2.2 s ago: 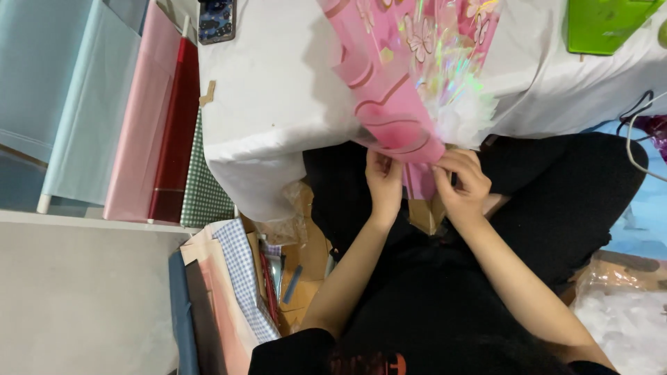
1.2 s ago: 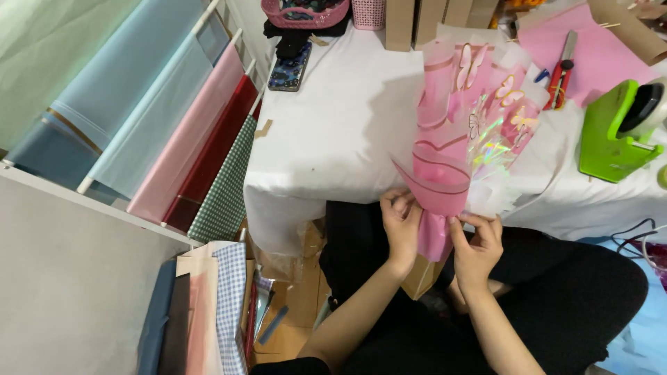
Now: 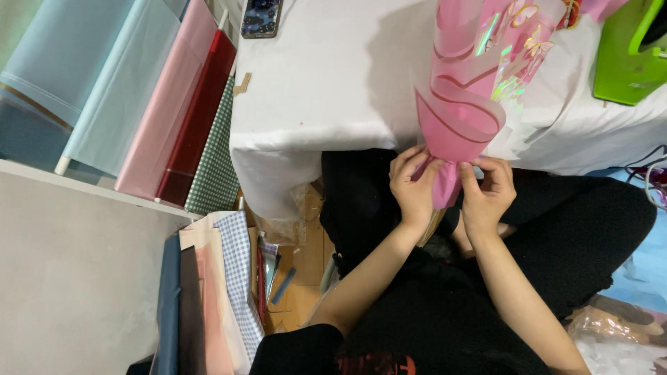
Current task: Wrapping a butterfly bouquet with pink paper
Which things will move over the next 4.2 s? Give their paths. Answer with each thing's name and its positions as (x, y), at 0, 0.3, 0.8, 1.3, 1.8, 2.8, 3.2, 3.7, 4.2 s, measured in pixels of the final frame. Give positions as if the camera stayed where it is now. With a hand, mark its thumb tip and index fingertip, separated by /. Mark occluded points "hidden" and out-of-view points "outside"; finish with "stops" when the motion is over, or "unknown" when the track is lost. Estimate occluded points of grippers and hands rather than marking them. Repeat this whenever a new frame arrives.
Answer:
pink-wrapped butterfly bouquet: (469, 89) (470, 91) (462, 85) (473, 88) (476, 93) (499, 93) (492, 116) (495, 106) (492, 99)
left hand: (444, 158)/(431, 150) (440, 156)/(430, 151) (439, 155)/(439, 150) (443, 158)/(441, 152) (448, 160)/(429, 145) (451, 150)/(440, 134) (457, 190)/(443, 180) (458, 175)/(446, 162) (444, 176)/(431, 165)
right hand: (463, 161)/(473, 162) (462, 161)/(473, 161) (465, 161)/(474, 159) (470, 159)/(483, 156) (478, 157)/(492, 155) (471, 157)/(482, 157) (489, 195)/(500, 191) (488, 181)/(497, 181) (478, 180)/(485, 181)

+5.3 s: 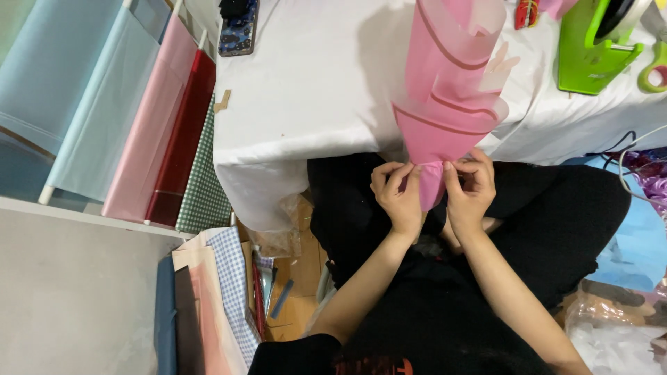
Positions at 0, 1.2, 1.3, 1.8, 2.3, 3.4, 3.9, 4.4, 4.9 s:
pink-wrapped butterfly bouquet: (450, 94) (451, 92) (448, 92) (448, 92) (450, 91) (445, 95) (416, 95) (396, 100) (406, 96)
left hand: (421, 164)/(414, 166) (421, 168)/(374, 146) (426, 170)/(391, 144) (417, 166)/(398, 146) (413, 168)/(411, 161) (423, 176)/(427, 164) (387, 172)/(385, 167) (368, 169)/(366, 161) (377, 158)/(371, 148)
right hand: (448, 163)/(456, 166) (451, 160)/(458, 161) (449, 159)/(457, 160) (451, 157)/(459, 158) (453, 156)/(460, 159) (455, 155)/(461, 157) (423, 170)/(428, 171) (381, 170)/(386, 173) (382, 165)/(386, 170)

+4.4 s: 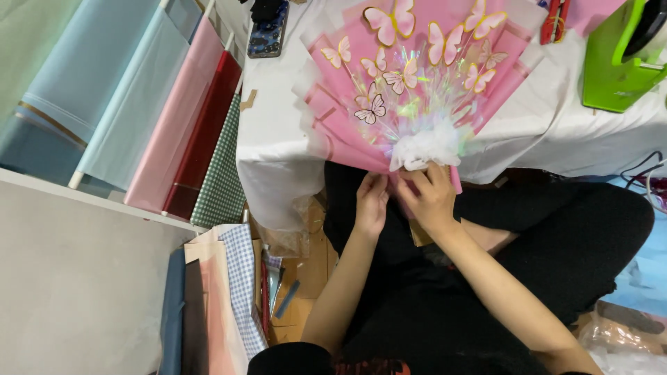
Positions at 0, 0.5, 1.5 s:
pink-wrapped butterfly bouquet: (419, 106) (429, 103) (456, 99)
left hand: (386, 173)/(385, 165) (395, 163)/(390, 153) (411, 162)/(408, 151)
right hand: (401, 173)/(406, 177) (402, 169)/(405, 174) (424, 162)/(426, 173)

